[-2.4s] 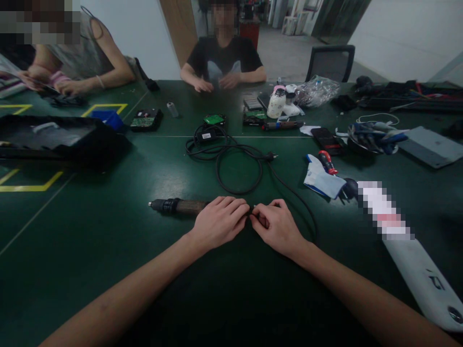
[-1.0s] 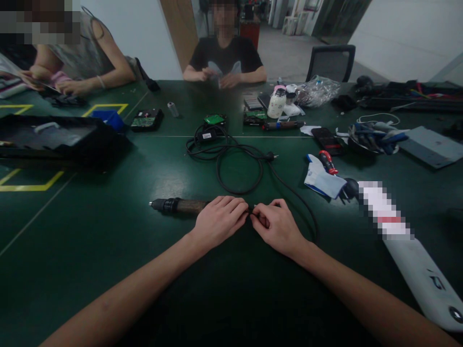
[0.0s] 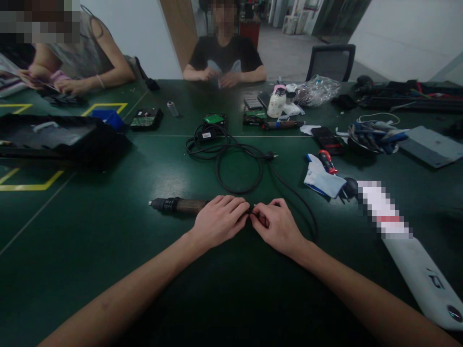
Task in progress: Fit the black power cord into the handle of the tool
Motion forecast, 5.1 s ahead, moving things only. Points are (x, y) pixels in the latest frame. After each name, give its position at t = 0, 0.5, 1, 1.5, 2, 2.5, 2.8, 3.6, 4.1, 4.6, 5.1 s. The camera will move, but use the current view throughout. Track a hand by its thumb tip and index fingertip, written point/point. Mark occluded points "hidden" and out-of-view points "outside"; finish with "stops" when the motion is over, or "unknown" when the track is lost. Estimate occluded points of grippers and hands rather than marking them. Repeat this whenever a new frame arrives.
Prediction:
dark electric screwdriver: (195, 206) (196, 206) (196, 206) (196, 206) (196, 206) (196, 207) (196, 207) (196, 207) (196, 206) (168, 199) (71, 214)
black power cord: (253, 161) (254, 161) (254, 161) (253, 161) (253, 161) (253, 162) (253, 162) (253, 162) (253, 161) (247, 163) (221, 165)
left hand: (246, 216)/(248, 208) (245, 216)/(249, 208) (244, 216)/(250, 208) (244, 215)/(248, 208) (243, 216)/(247, 210) (245, 214)/(245, 210) (242, 216)/(248, 210) (244, 215)/(246, 211) (244, 218)/(250, 211) (221, 192)/(221, 189) (142, 163)/(132, 168)
right hand: (252, 216)/(255, 219) (253, 215)/(255, 219) (253, 216)/(255, 219) (252, 216)/(255, 219) (253, 216)/(255, 219) (253, 216)/(255, 219) (253, 216)/(255, 219) (253, 216)/(255, 219) (252, 216)/(253, 218) (263, 209)/(257, 208) (267, 204)/(262, 204)

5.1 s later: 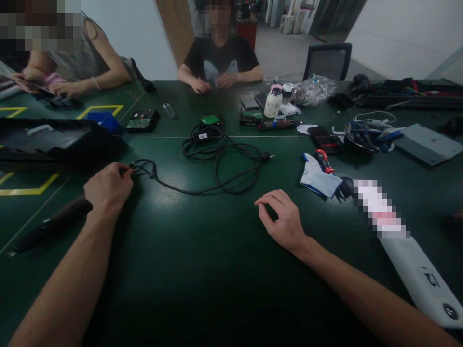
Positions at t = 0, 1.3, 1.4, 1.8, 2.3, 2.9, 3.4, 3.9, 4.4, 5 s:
dark electric screwdriver: (64, 218) (188, 191) (195, 192) (197, 192) (197, 191) (191, 187) (193, 210) (189, 208) (187, 206) (186, 205)
black power cord: (217, 166) (245, 167) stops
left hand: (137, 166)/(126, 170) (239, 226)/(243, 221) (247, 241)/(252, 236) (235, 228)/(243, 220) (201, 188)/(205, 186) (211, 199)/(210, 187) (233, 221)/(225, 204) (220, 222)/(216, 205) (223, 223)/(225, 208) (227, 225)/(231, 208)
right hand: (262, 205)/(256, 205) (256, 210)/(250, 208) (257, 208)/(251, 207) (253, 210)/(249, 210) (247, 225)/(251, 226) (245, 226)/(246, 223) (253, 209)/(248, 205) (243, 240)/(232, 239) (238, 236)/(233, 235) (247, 242)/(244, 233)

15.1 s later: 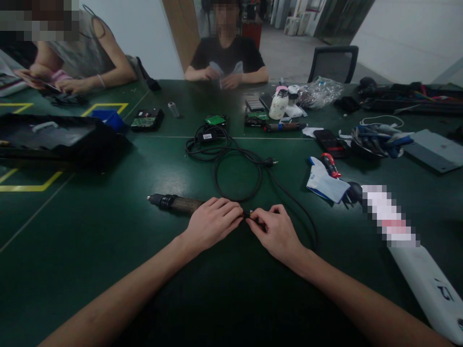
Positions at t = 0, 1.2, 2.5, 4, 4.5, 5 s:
left hand: (240, 219)/(242, 212) (238, 220)/(242, 213) (239, 222)/(243, 213) (224, 277)/(242, 262) (237, 219)/(241, 213) (238, 220)/(243, 213)

